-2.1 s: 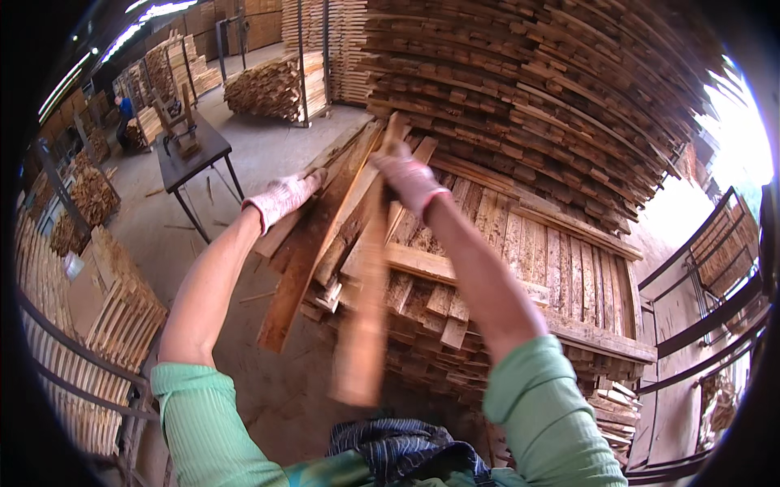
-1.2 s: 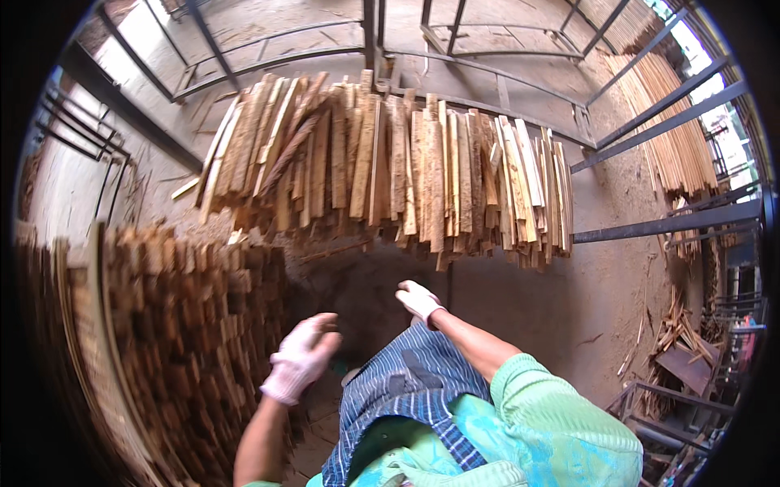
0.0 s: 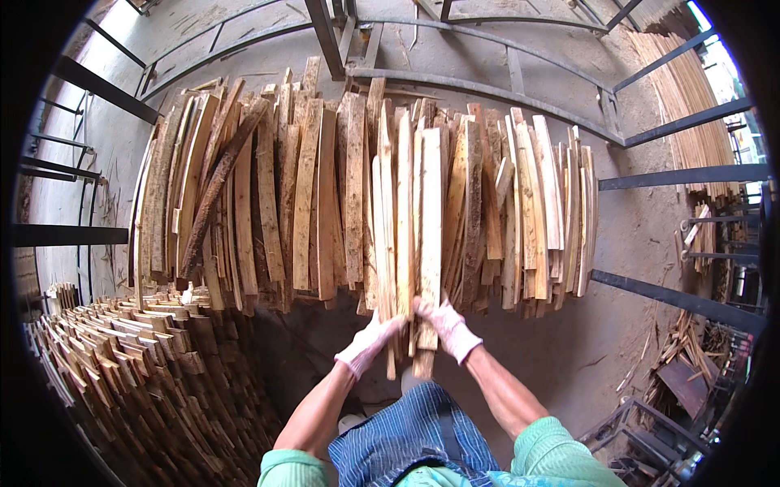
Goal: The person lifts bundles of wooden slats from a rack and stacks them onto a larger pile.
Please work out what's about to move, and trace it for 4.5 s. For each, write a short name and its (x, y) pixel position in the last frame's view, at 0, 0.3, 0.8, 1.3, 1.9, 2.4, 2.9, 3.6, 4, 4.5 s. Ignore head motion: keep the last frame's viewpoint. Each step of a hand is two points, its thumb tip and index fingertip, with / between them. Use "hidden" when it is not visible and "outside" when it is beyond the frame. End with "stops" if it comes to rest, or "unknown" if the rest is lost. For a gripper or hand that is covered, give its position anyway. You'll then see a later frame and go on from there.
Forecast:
bundle of wooden slats: (408, 237) (386, 306) (197, 383) hidden (107, 446) (122, 475) (133, 479) hidden hidden hidden
long pale wooden slat: hidden hidden hidden hidden hidden (124, 485) outside outside outside hidden
left hand: (402, 324)/(393, 313) (377, 342)/(378, 338) (298, 433)/(254, 366) unknown
right hand: (413, 302)/(421, 295) (411, 312)/(404, 305) (284, 397)/(292, 359) unknown

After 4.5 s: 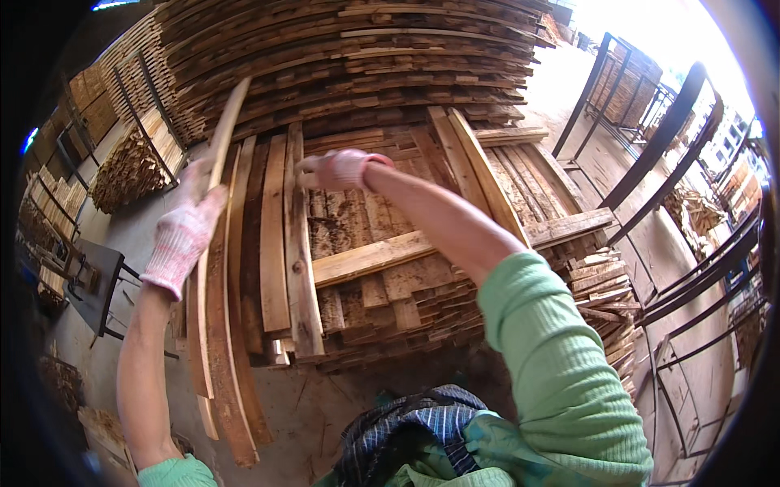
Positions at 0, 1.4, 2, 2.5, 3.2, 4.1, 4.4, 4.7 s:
bundle of wooden slats: hidden hidden hidden hidden hidden (588, 395) (595, 398) (604, 398)
long pale wooden slat: (205, 219) (195, 283) (195, 283) (195, 283) hidden hidden hidden hidden
few flat wooden slats: (475, 177) (481, 203) (359, 219) (350, 218) (357, 215) stops
left hand: (222, 190)/(214, 165) (468, 171)/(453, 175) (338, 186)/(322, 174) (182, 253)/(182, 258) unknown
right hand: (316, 184)/(315, 166) (478, 158)/(473, 153) (348, 164)/(360, 152) (341, 166)/(352, 160) (455, 226)/(464, 197) (573, 419)/(577, 437) (588, 420)/(583, 430) (586, 426)/(586, 438)

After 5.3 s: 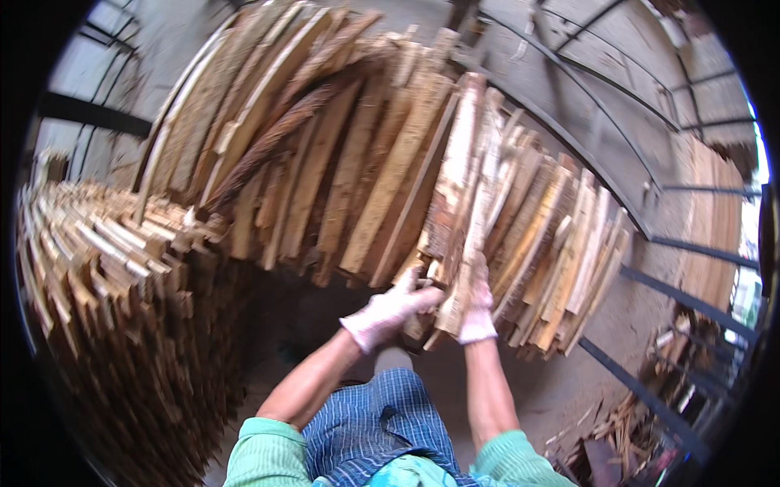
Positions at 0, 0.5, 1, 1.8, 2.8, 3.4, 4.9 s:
bundle of wooden slats: (461, 207) (466, 209) (507, 268) (364, 374) hidden hidden (67, 404)
left hand: (430, 279)/(418, 261) (451, 260)/(426, 250) (503, 356)/(474, 290) (355, 472)/(350, 401) unknown
right hand: (471, 262)/(459, 254) (453, 270)/(476, 252) (499, 316)/(446, 290) (389, 357)/(354, 335) unknown

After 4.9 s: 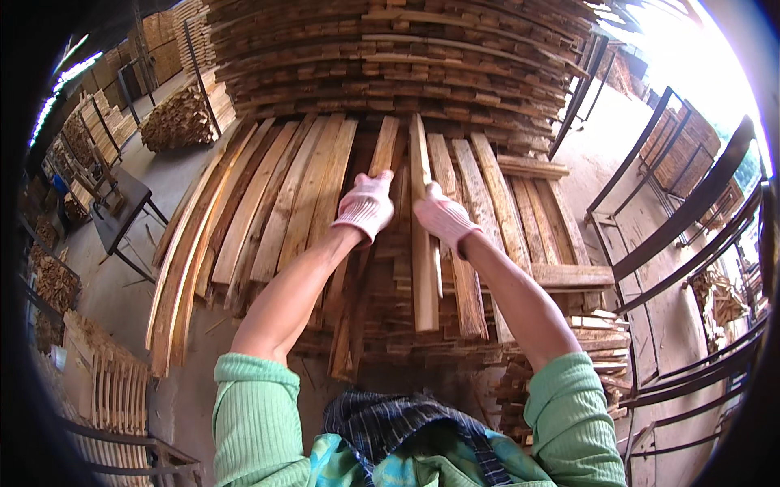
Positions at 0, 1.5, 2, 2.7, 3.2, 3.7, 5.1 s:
dark wooden slat: (363, 237) (338, 229) (338, 229) (338, 229) (338, 229) (338, 229) hidden
pale wooden slat: (423, 225) (366, 217) (359, 225) (359, 218) (359, 218) (359, 218) hidden
few rough wooden slats: (478, 225) (482, 233) (479, 229) (442, 227) (415, 214) (430, 222) hidden
left hand: (382, 194)/(375, 177) (405, 166)/(407, 156) (399, 156)/(405, 148) (320, 196)/(326, 174) (321, 201)/(320, 174) (373, 208)/(378, 186) (515, 470)/(516, 466)
right hand: (422, 215)/(428, 212) (462, 184)/(476, 173) (467, 204)/(482, 183) (423, 205)/(428, 174) (387, 187)/(396, 167) (412, 196)/(420, 178) outside

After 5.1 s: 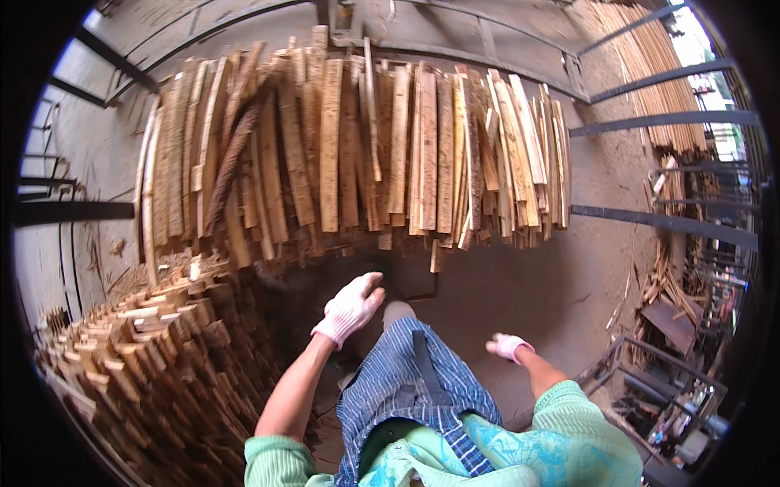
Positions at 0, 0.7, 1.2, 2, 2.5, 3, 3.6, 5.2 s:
bundle of wooden slats: (433, 152) (445, 141) (448, 147) (445, 217) (115, 354) hidden (88, 427) (114, 447)
left hand: (379, 293)/(375, 276) (442, 227)/(409, 227) (439, 222)/(421, 221) (406, 299)/(386, 287) (330, 408)/(255, 373) outside unknown
right hand: (487, 345)/(495, 336) (456, 218)/(474, 210) (463, 218)/(480, 208) (437, 264)/(420, 268) (312, 316)/(271, 259) unknown

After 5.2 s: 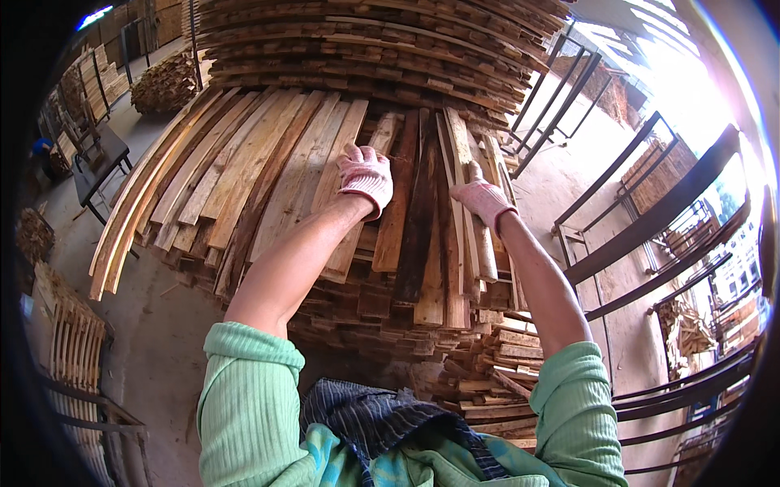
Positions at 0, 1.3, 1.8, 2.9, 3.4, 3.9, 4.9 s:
bundle of wooden slats: (439, 213) (332, 196) hidden hidden hidden hidden hidden
bark-edged wooden slat: (418, 213) (267, 200) (190, 172) hidden hidden hidden hidden
flat wooden slat: hidden (368, 195) (426, 204) (353, 188) (365, 209) (365, 209) hidden
few thin wooden slats: hidden (495, 205) (495, 205) (495, 205) (505, 214) (419, 194) (385, 200)
tapered wooden slat: hidden hidden (255, 189) (241, 181) (245, 193) (255, 185) (307, 174)
left hand: (365, 170)/(361, 152) (298, 159)/(281, 137) (205, 147)/(203, 127) (252, 178)/(249, 145) (270, 190)/(272, 148) (279, 176)/(274, 141) (279, 134)/(282, 142)
right hand: (454, 196)/(449, 194) (366, 184)/(377, 155) (391, 179)/(409, 162) (339, 125)/(351, 132) (488, 212)/(520, 188) (401, 183)/(420, 158) (339, 135)/(343, 133)

